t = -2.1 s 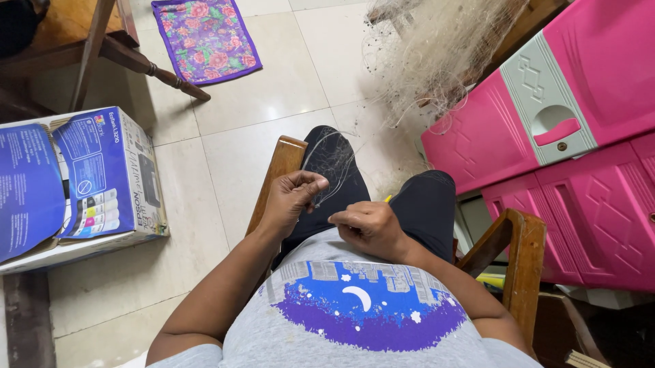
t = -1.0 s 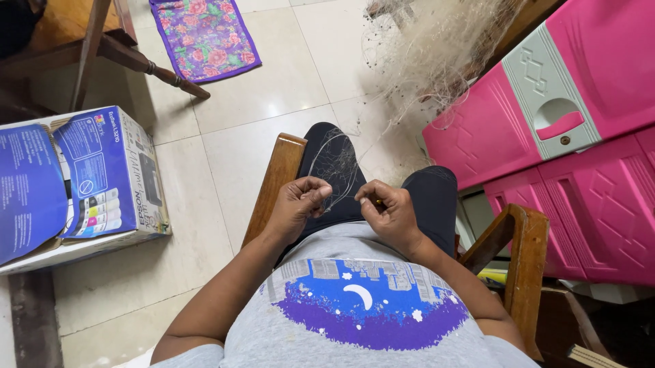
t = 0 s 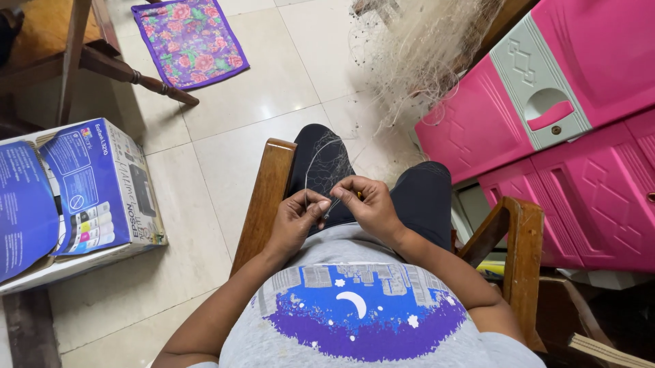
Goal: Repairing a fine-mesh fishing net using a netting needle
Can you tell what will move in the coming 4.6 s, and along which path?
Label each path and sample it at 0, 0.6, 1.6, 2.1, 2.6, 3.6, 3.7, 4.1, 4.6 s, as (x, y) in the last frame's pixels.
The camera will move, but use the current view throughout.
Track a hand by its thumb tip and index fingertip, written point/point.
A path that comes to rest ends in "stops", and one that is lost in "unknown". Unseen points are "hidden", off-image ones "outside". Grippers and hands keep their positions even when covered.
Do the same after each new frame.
yellow netting needle: (359, 195) (380, 194) (386, 195) (377, 202) (371, 208) (379, 191) (356, 192) (351, 190) (339, 195)
left hand: (328, 203)/(329, 200) (319, 195)/(320, 194) (326, 201)/(332, 198) (338, 200)/(318, 197) (339, 200)/(323, 203) (308, 174)/(312, 186) (309, 175)/(312, 185) (312, 175)/(314, 185) (323, 182)/(326, 190)
right hand: (333, 187)/(330, 192) (356, 196)/(355, 201) (358, 195)/(357, 196) (350, 207)/(350, 208) (349, 212)/(337, 205) (350, 201)/(348, 189) (355, 197)/(346, 193) (341, 188)/(334, 182) (332, 197)/(338, 188)

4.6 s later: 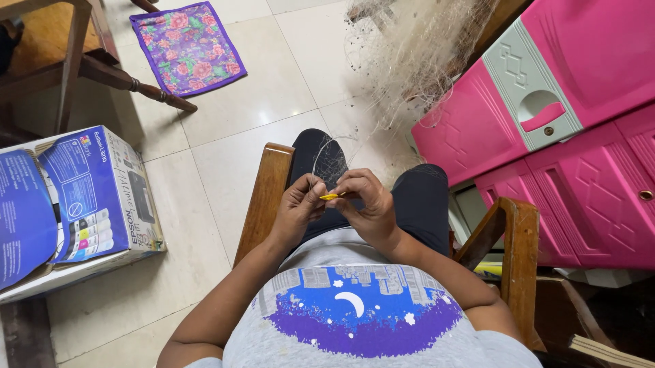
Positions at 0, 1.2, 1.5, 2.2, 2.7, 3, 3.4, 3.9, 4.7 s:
yellow netting needle: (338, 195) (363, 197) (366, 192) (371, 205) (357, 220) (353, 217) (352, 213) (349, 193) (347, 183)
left hand: (322, 183)/(324, 191) (319, 180)/(325, 194) (322, 182)/(326, 196) (320, 181)/(324, 194) (323, 183)/(324, 193) (341, 204)/(332, 200) (323, 190)/(321, 187) (323, 191)/(316, 186) (327, 200)/(326, 195)
right hand: (330, 197)/(336, 189) (344, 198)/(337, 183) (342, 188)/(340, 187) (347, 205)/(342, 195) (337, 216)/(334, 216) (337, 219)/(337, 221) (355, 220)/(326, 207) (349, 203)/(337, 180) (340, 194)/(337, 196)

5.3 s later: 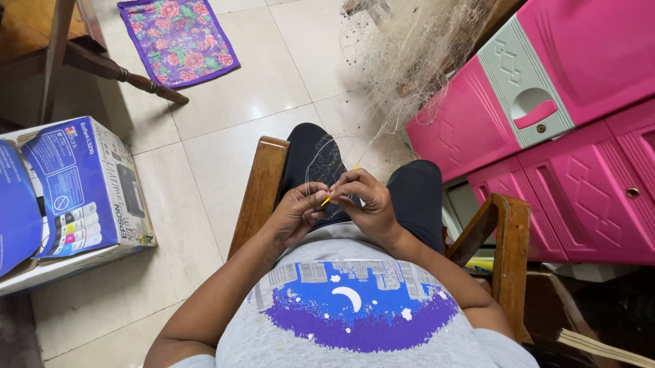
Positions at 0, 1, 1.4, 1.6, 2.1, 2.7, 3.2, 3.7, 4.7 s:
yellow netting needle: (340, 187) (354, 216) (354, 200) (361, 198) (375, 187) (380, 188) (350, 198) (352, 196) (344, 188)
fine-mesh fishing net: (324, 162) (318, 162) (317, 159) (317, 160) (321, 163) (314, 158) (322, 158) (317, 157) (312, 155)
left hand: (326, 194)/(326, 188) (318, 184)/(318, 178) (318, 186)/(317, 180) (316, 186)/(315, 180) (318, 189)/(316, 185) (306, 182)/(307, 180) (320, 191)/(320, 189) (316, 184)/(320, 181) (304, 181)/(304, 190)
right hand: (332, 197)/(331, 196) (361, 232)/(366, 234) (341, 200)/(336, 193) (345, 199)/(342, 196) (362, 181)/(358, 181) (357, 185)/(352, 180) (326, 205)/(326, 201) (332, 203)/(333, 205) (353, 188)/(329, 176)

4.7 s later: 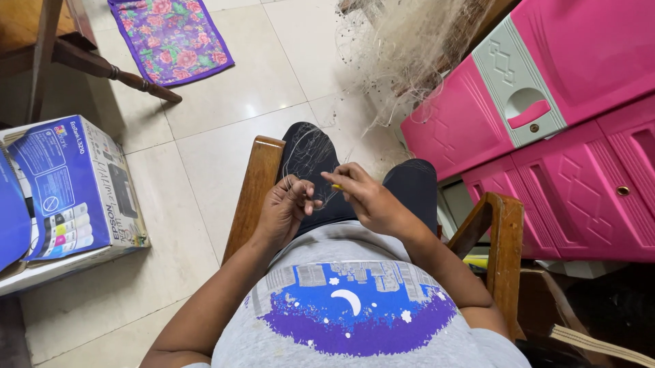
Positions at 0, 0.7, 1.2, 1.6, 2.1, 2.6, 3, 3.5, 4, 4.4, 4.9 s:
yellow netting needle: (341, 188) (331, 201) (373, 194) (340, 201) (344, 204) (353, 204) (351, 180) (340, 168) (327, 185) (356, 215) (355, 202)
left hand: (301, 182)/(301, 191) (304, 187)/(303, 198) (274, 183)/(279, 194) (305, 199)/(288, 199) (316, 208)/(297, 212) (308, 191)/(290, 205) (310, 193)/(288, 202) (316, 199)/(290, 201) (323, 198)/(304, 198) (317, 190)/(292, 191) (326, 195)/(300, 197)
right hand: (350, 188)/(326, 176) (326, 204)/(329, 196) (385, 187)/(383, 187) (328, 207)/(323, 201) (329, 213)/(326, 214) (351, 202)/(329, 196) (332, 195)/(325, 200) (328, 181)/(321, 186) (314, 208)/(312, 204) (374, 230)/(366, 225) (333, 205)/(331, 201)

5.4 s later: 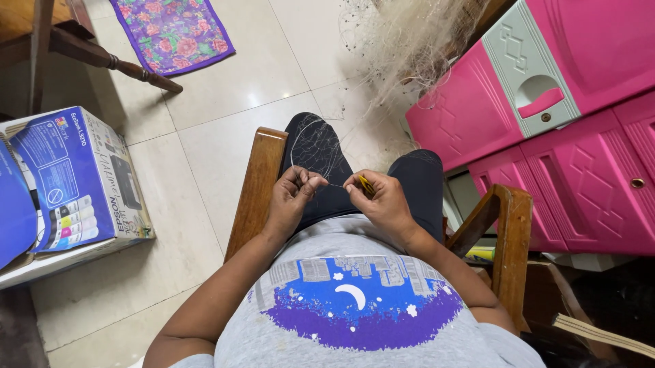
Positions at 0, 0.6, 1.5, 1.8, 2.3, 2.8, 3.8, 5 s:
yellow netting needle: (365, 185) (354, 188) (362, 188) (364, 191) (380, 188) (355, 180) (320, 187) (399, 157)
left hand: (318, 177)/(306, 183) (326, 191)/(308, 192) (325, 188)/(307, 190) (316, 184)/(301, 186) (310, 184)/(295, 184) (313, 185)/(295, 182) (312, 184)/(300, 184) (307, 184)/(293, 185)
right hand: (347, 189)/(346, 187) (333, 188)/(328, 185) (341, 191)/(340, 192) (342, 195)/(341, 194) (370, 190)/(356, 189) (355, 190)/(339, 173) (328, 192)/(318, 181) (414, 146)/(421, 151)

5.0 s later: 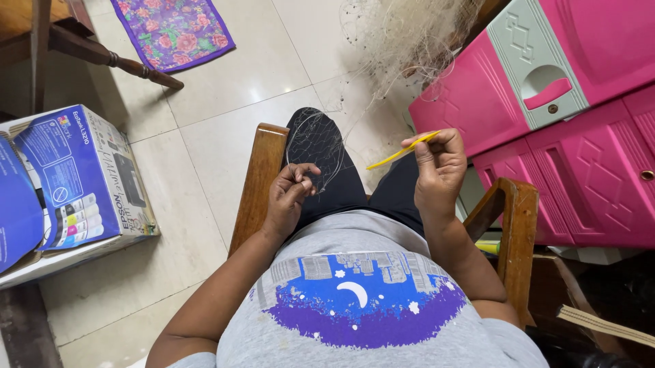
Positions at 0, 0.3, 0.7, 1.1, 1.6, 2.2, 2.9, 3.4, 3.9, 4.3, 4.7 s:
yellow netting needle: (403, 151) (402, 155) (387, 184) (336, 227) (341, 169) (330, 183) (330, 185) (370, 173) (376, 162) (365, 152) (346, 130)
fine-mesh fishing net: (316, 149) (316, 149) (317, 146) (316, 143) (315, 142) (324, 144) (326, 145) (319, 141) (316, 149) (290, 140) (279, 146)
left hand: (310, 180)/(296, 181) (307, 181)/(296, 179) (308, 177)/(294, 176) (324, 183)/(294, 180) (315, 176)/(292, 183) (316, 170)/(303, 188) (306, 165)/(319, 180) (310, 172)/(305, 178) (271, 173)/(270, 176) (237, 173)/(236, 174) (239, 181)/(237, 181)
right hand: (419, 140)/(426, 145) (412, 142)/(419, 144) (390, 175)/(387, 173) (333, 227)/(332, 229) (339, 170)/(336, 168) (330, 185)/(330, 184) (321, 183)/(323, 173) (379, 177)/(385, 178) (379, 166)/(374, 162) (368, 161)/(360, 151) (322, 135)/(304, 137)

